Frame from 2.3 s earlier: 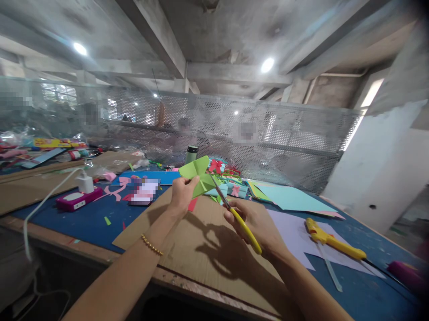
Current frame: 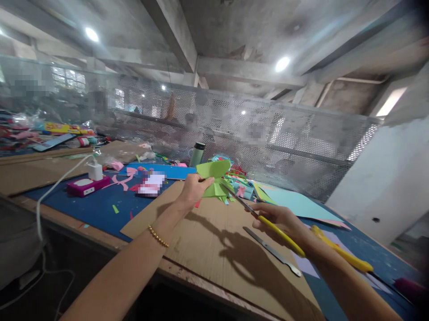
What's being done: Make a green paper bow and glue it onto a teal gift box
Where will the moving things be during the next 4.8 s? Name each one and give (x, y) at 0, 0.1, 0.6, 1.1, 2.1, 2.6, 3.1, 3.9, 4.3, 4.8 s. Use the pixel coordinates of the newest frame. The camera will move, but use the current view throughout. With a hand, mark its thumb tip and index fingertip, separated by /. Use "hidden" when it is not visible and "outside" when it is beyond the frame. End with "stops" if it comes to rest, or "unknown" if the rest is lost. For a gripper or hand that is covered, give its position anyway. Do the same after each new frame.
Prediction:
green paper bow cutout: (214, 177) (215, 179) (217, 181) (219, 185) stops
yellow and red scissors: (262, 219) (264, 220) (263, 221) (267, 225) (266, 226) stops
left hand: (217, 179)/(214, 184) (218, 180)/(215, 185) (220, 184)/(219, 187) (222, 188)/(219, 192) (227, 189)/(220, 194) (226, 192)/(217, 197) (227, 192)/(214, 198) (227, 193)/(216, 199) (227, 194)/(221, 194) (228, 194)/(221, 194)
right hand: (249, 222)/(248, 218) (251, 224)/(250, 220) (251, 224)/(246, 217) (254, 229)/(249, 223) (251, 229)/(250, 227) (250, 231)/(249, 228) stops

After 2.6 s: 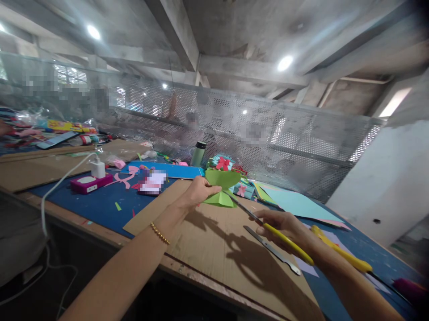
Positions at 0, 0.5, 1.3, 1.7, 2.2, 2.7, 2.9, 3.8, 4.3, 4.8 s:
green paper bow cutout: (222, 185) (222, 186) (221, 187) (222, 187) (222, 187) (222, 189) (224, 189) (225, 183) (232, 196) (215, 215)
yellow and red scissors: (267, 226) (267, 227) (266, 227) (266, 227) (267, 228) (268, 230) (273, 233) (259, 216) (291, 236) (291, 236)
left hand: (227, 191)/(218, 196) (228, 191)/(215, 197) (228, 192)/(217, 198) (228, 193)/(222, 193) (229, 194)/(222, 193) (228, 195)/(222, 194) (228, 195)/(225, 192) (231, 189)/(229, 180) (234, 196)/(236, 193) (220, 205)/(215, 211)
right hand: (251, 229)/(250, 227) (252, 231)/(251, 229) (251, 226)/(250, 228) (251, 227)/(251, 229) (250, 228)/(250, 229) (249, 230)/(253, 235) (253, 233)/(257, 235) (244, 211)/(245, 206) (255, 211)/(251, 210) (232, 214)/(222, 216)

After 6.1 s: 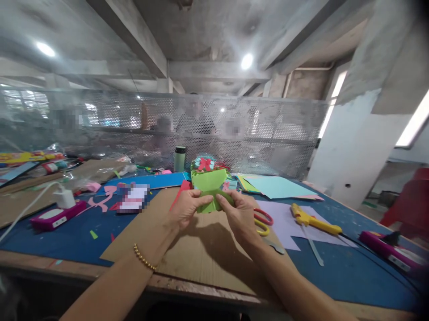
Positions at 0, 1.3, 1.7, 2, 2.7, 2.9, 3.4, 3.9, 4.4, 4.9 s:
green paper bow cutout: (209, 189) (211, 195) (211, 196) (204, 191) (195, 178) (187, 174) (192, 176) (194, 178) stops
yellow and red scissors: (260, 222) (260, 222) (260, 222) (245, 217) (250, 201) (241, 203) (233, 213) stops
left hand: (218, 198)/(216, 197) (219, 203)/(211, 208) (217, 203)/(210, 209) (208, 197)/(200, 202) (199, 185)/(197, 183) (193, 179)/(190, 177) (197, 181)/(195, 179) (201, 183)/(199, 181) stops
right hand: (218, 195)/(217, 200) (215, 197)/(219, 208) (215, 197)/(218, 208) (243, 202)/(245, 210) (245, 201)/(243, 193) (236, 200)/(230, 205) (222, 207)/(222, 211) (221, 207)/(225, 215) stops

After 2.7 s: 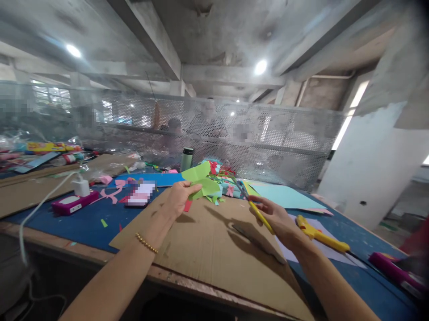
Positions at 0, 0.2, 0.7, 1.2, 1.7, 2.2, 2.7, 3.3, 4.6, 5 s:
green paper bow cutout: (201, 180) (194, 175) (198, 177) (200, 180) (200, 180) (200, 180) (200, 181) (201, 181) (204, 185) (206, 185)
yellow and red scissors: (253, 207) (243, 207) (233, 215) (233, 214) (233, 213) (234, 214) (235, 215) (237, 215) (243, 219) (241, 219)
left hand: (205, 187)/(202, 185) (199, 181)/(196, 178) (203, 183)/(201, 181) (207, 185)/(204, 183) (206, 186)/(204, 184) (206, 186)/(204, 185) (206, 186)/(204, 185) (209, 187)/(205, 188) (211, 191)/(204, 193) (211, 192)/(202, 196)
right hand: (248, 207)/(246, 199) (239, 205)/(233, 209) (225, 210)/(224, 214) (223, 210)/(227, 219) (225, 212)/(227, 218) (225, 212)/(226, 218) (224, 215)/(223, 213) (230, 217)/(229, 215) (239, 226)/(240, 224) (238, 223)/(238, 223)

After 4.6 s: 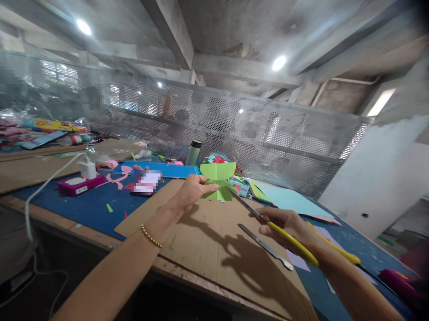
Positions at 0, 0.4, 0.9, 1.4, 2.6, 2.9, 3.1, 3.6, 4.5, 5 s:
green paper bow cutout: (218, 181) (219, 182) (220, 184) (220, 185) (223, 190) (223, 191) (224, 192) (218, 181) (205, 169) (207, 169)
yellow and red scissors: (269, 225) (268, 224) (267, 225) (268, 227) (271, 232) (271, 233) (271, 233) (284, 214) (240, 225) (241, 225)
left hand: (224, 188)/(216, 190) (225, 189)/(215, 193) (225, 192)/(217, 194) (226, 193)/(217, 195) (229, 202)/(217, 201) (230, 201)/(217, 200) (231, 204)/(219, 201) (224, 188)/(215, 191) (213, 175)/(209, 173) (214, 176)/(211, 175)
right hand: (255, 229)/(252, 226) (254, 226)/(250, 224) (253, 227)/(249, 226) (252, 230)/(245, 226) (254, 236)/(247, 228) (256, 237)/(248, 229) (255, 236)/(249, 231) (273, 208)/(260, 207) (225, 214)/(226, 222) (225, 213)/(225, 222)

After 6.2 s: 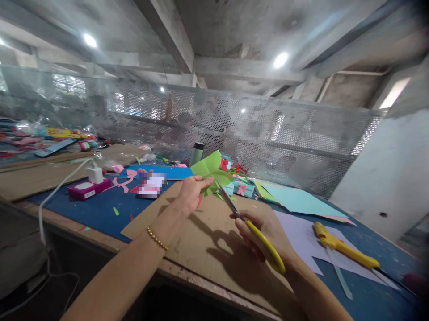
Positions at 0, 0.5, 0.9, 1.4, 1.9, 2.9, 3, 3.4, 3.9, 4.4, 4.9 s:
green paper bow cutout: (210, 171) (213, 172) (213, 173) (214, 174) (214, 174) (214, 175) (214, 175) (214, 175) (214, 176) (215, 177) (212, 180)
right hand: (233, 219)/(232, 223) (233, 220)/(232, 224) (235, 221)/(233, 224) (233, 223)/(233, 226) (234, 223)/(235, 227) (234, 225)/(236, 229) (235, 224)/(236, 229) (234, 224)/(235, 229) (235, 226)/(235, 230) (235, 228)/(237, 234) (236, 229)/(238, 235)

